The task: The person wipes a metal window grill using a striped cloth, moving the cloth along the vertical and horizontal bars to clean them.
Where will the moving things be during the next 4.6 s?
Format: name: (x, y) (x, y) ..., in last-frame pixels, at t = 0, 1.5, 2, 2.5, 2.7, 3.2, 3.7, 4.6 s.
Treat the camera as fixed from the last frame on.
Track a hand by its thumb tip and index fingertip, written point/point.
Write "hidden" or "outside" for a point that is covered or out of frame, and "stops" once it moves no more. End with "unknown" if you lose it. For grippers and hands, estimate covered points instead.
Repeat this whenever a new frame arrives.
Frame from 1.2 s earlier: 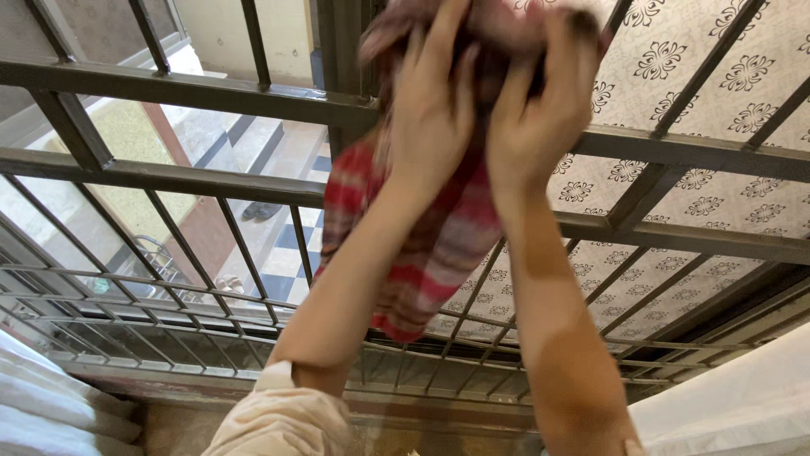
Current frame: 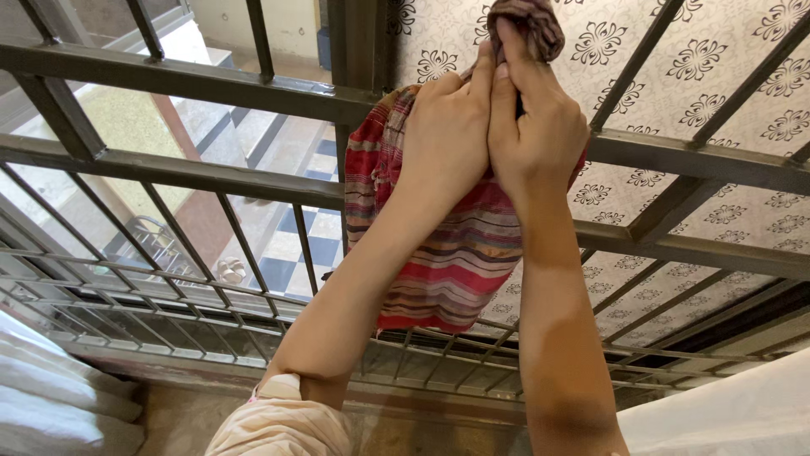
red striped cloth: (458, 190) (430, 194) (437, 192) (429, 143) (424, 135) (431, 175) (428, 204) (411, 184)
left hand: (488, 100)/(480, 38) (426, 104)/(409, 55) (393, 93)/(388, 61) outside outside (439, 83)/(431, 18) (432, 164)/(437, 115) (402, 115)/(386, 42)
right hand: (503, 61)/(503, 13) (454, 116)/(457, 86) (466, 109)/(485, 79) outside outside (460, 42)/(477, 1) (456, 133)/(476, 115) (446, 69)/(444, 59)

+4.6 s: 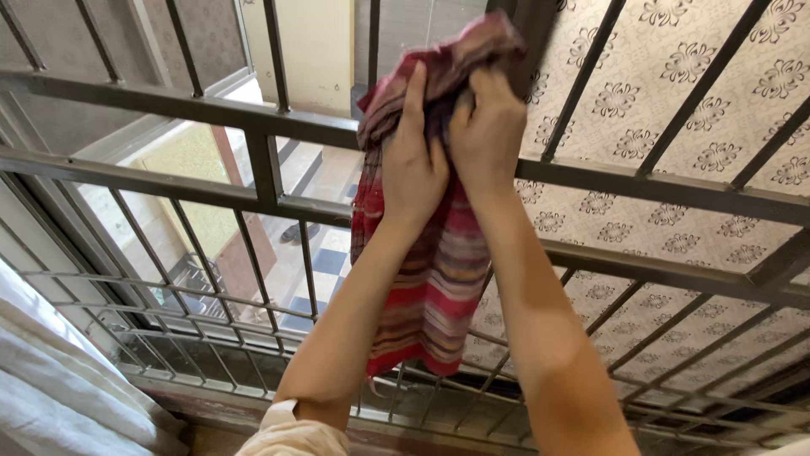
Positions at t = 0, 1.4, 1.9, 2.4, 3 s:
red striped cloth: (439, 196) (480, 127) (489, 117) (475, 124) (475, 123)
left hand: (430, 133)/(417, 68) outside outside outside outside
right hand: (470, 90)/(468, 82) outside unknown

